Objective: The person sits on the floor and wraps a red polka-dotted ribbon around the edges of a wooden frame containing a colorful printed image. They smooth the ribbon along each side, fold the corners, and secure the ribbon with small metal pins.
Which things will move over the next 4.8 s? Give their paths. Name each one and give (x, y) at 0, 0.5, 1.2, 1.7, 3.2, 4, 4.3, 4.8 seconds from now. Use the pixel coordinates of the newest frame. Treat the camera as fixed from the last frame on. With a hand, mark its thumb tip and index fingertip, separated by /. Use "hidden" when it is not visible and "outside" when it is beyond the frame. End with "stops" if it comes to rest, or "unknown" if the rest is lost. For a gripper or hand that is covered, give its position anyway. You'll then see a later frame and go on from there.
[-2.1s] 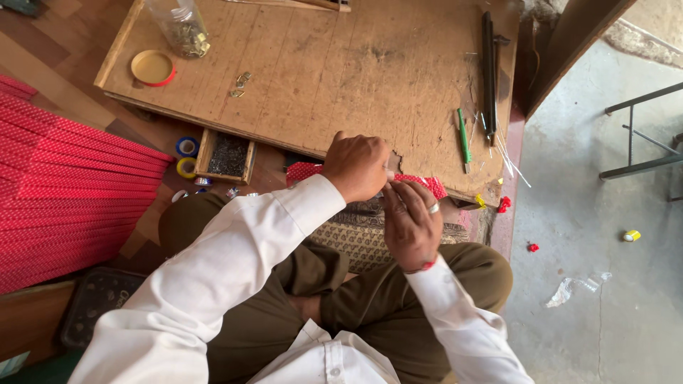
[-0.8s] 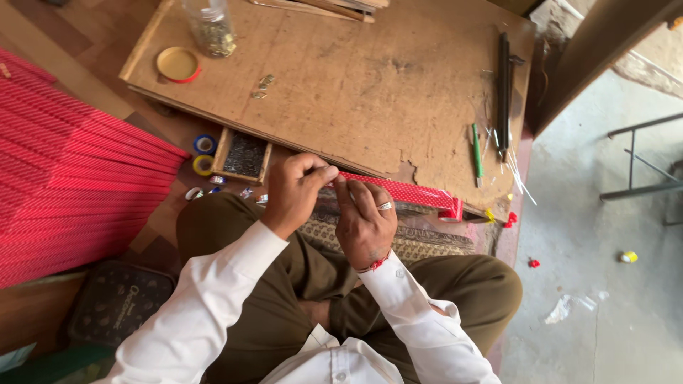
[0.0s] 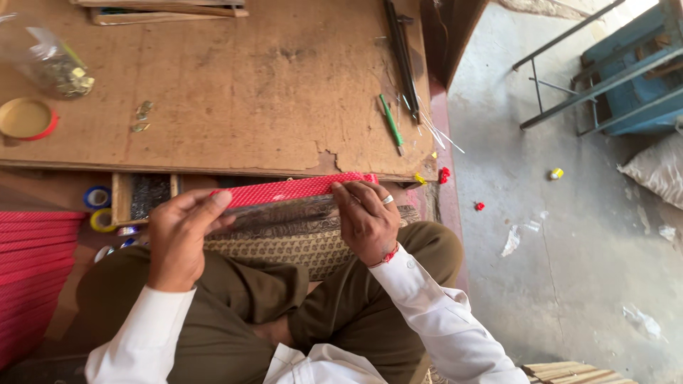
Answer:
wooden frame with colorful goddess print: (286, 211) (282, 203) (289, 209) (289, 208) (290, 208) (291, 225) (290, 229) (305, 229)
red polka-dotted ribbon: (288, 190) (283, 189) (290, 196) (289, 196) (289, 195) (289, 213) (288, 216) (304, 220)
clear glass strip: hidden hidden hidden hidden (348, 231) (340, 250) (320, 270) (353, 186)
left hand: (222, 195)/(226, 194) (199, 193)/(203, 195) (207, 201)/(211, 200) (208, 200)/(212, 198) (234, 194)/(240, 194) (240, 211)/(248, 217) (240, 216)/(247, 219) (243, 224)/(249, 222)
right hand: (343, 197)/(338, 184) (443, 126)/(450, 123) (392, 125)/(406, 120) (418, 97)/(423, 98) (326, 201)/(330, 163) (340, 216)/(339, 168) (322, 229)/(325, 181) (358, 177)/(376, 126)

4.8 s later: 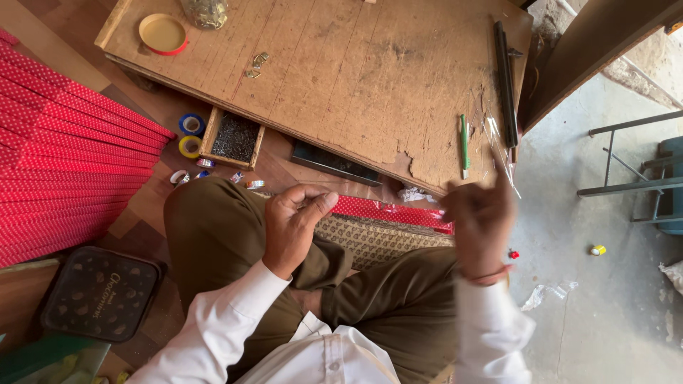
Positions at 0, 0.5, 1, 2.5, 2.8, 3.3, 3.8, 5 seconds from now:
wooden frame with colorful goddess print: (384, 219) (386, 196) (361, 189) (383, 197) (403, 205) (402, 208) (396, 205) (377, 191)
red polka-dotted ribbon: (386, 211) (388, 185) (354, 169) (392, 180) (411, 191) (412, 194) (407, 190) (380, 176)
clear glass strip: (424, 194) (450, 152) (455, 149) stops
left hand: (332, 195)/(334, 195) (332, 170)/(334, 163) (335, 159)/(336, 158) (358, 184)/(378, 155) (401, 188)/(401, 154) (411, 184)/(392, 184) (409, 172)/(393, 174) (337, 163)/(338, 155)
right hand: (452, 189)/(486, 149) (455, 154)/(474, 132) (364, 164)/(373, 166) (399, 195)/(409, 179) (426, 188)/(446, 163) (427, 183)/(426, 191) (413, 200)/(420, 185) (430, 196)/(434, 175)

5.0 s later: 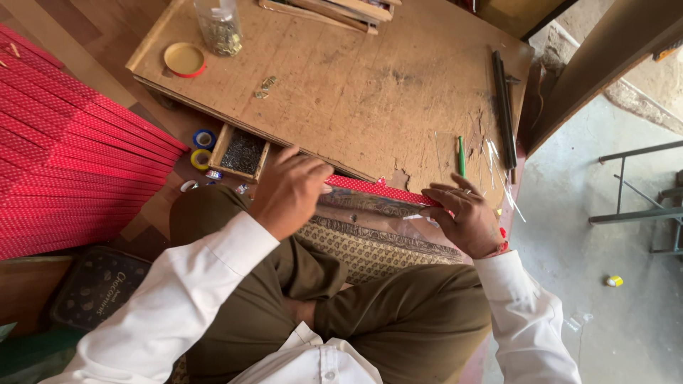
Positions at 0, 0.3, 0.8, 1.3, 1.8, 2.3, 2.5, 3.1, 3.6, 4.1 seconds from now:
wooden frame with colorful goddess print: (368, 203) (372, 209) (368, 207) (369, 209) (367, 210) (362, 216) (362, 217) (363, 218) (354, 198) (356, 143)
red polka-dotted ribbon: (371, 189) (392, 194) (398, 196) (398, 201) (389, 200) (369, 206) (369, 207) (373, 205) (360, 179) (369, 88)
left hand: (329, 175)/(331, 167) (367, 188)/(368, 185) (359, 191)/(381, 177) (364, 203)/(385, 183) (368, 195)/(376, 171) (381, 194)/(367, 196) (379, 198)/(372, 198) (378, 180)/(365, 183) (275, 181)/(268, 174) (283, 148)/(292, 148)
right hand: (421, 210)/(424, 190) (344, 243)/(365, 242) (335, 245)/(348, 230) (328, 260)/(346, 242) (359, 225)/(367, 222) (373, 215)/(392, 193) (373, 216)/(386, 200) (373, 213)/(377, 196) (393, 203)/(403, 185) (428, 162)/(413, 165)

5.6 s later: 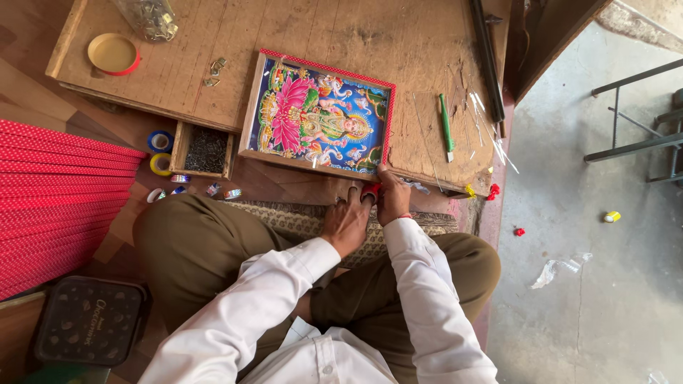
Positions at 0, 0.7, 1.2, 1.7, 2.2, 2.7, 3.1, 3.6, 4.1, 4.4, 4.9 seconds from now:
red polka-dotted ribbon: (371, 190) (304, 172) (304, 172) (303, 170) (304, 170) (303, 167) (304, 167) (306, 169) (310, 167) (306, 168) (316, 168)
left hand: (359, 216)/(366, 202) (244, 165)/(212, 166) (238, 162)/(236, 152) (241, 153)/(237, 150) (239, 150)/(233, 146) (243, 148)/(237, 145) (246, 144)/(237, 143) (243, 146)/(237, 146) (247, 153)/(243, 151) (247, 153)/(244, 152) (250, 152)/(250, 152)
right hand: (382, 157)/(374, 164) (381, 159)/(373, 164) (378, 185)/(384, 170) (377, 177)/(381, 174) (377, 180)/(381, 176) (378, 178)/(382, 176) (379, 176)/(384, 175) (381, 177)/(386, 169) (385, 159)/(391, 162) (309, 149)/(330, 155) (266, 135)/(270, 135)

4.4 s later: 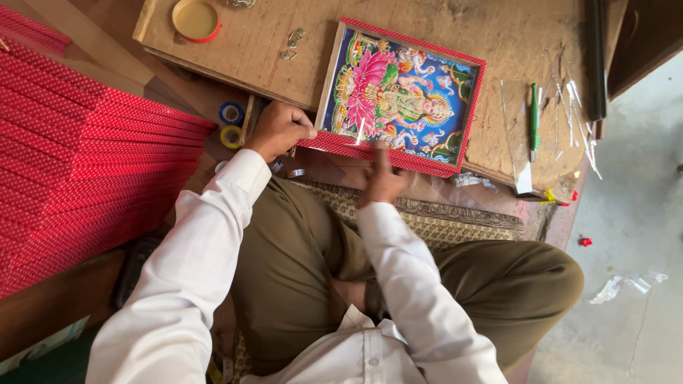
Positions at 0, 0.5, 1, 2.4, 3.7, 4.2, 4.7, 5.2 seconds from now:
wooden frame with colorful goddess print: (400, 96) (400, 97) (436, 95) (406, 193) (384, 189) (385, 189) (371, 185) (371, 188)
red polka-dotted ribbon: (374, 154) (386, 155) (503, 131) (431, 181) (383, 174) (387, 175) (360, 168) (361, 171)
left hand: (315, 133)/(312, 131) (318, 132)/(318, 131) (351, 135)/(318, 97) (419, 172)/(406, 179) (331, 146)/(323, 154) (331, 149)/(330, 157) (334, 147)/(333, 156) (338, 151)/(335, 158)
right hand: (382, 134)/(400, 142) (341, 116)/(344, 116) (426, 186)/(437, 178) (461, 193)/(462, 183) (425, 205)/(434, 181) (413, 203)/(436, 180) (367, 160)/(377, 161) (373, 151)/(377, 145)

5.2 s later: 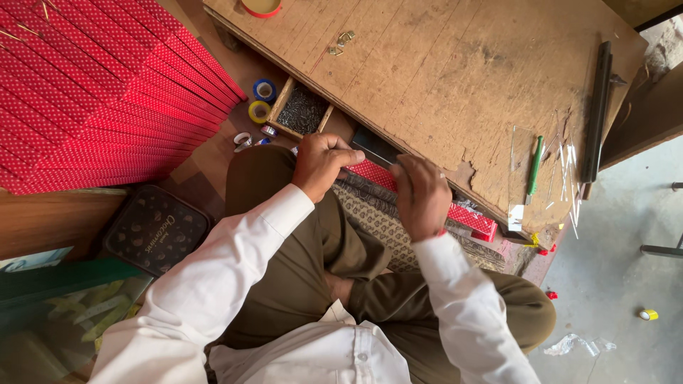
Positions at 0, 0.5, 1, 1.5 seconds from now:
wooden frame with colorful goddess print: (384, 194) (378, 192) (411, 211) (393, 199)
red polka-dotted ribbon: (379, 176) (375, 174) (451, 212) (384, 192)
left hand: (362, 153)/(357, 159) (356, 153)/(351, 150) (368, 185)/(383, 163) (447, 228)/(462, 214)
right hand: (396, 160)/(401, 156) (380, 181)/(386, 168) (378, 199)/(389, 164) (493, 231)/(485, 224)

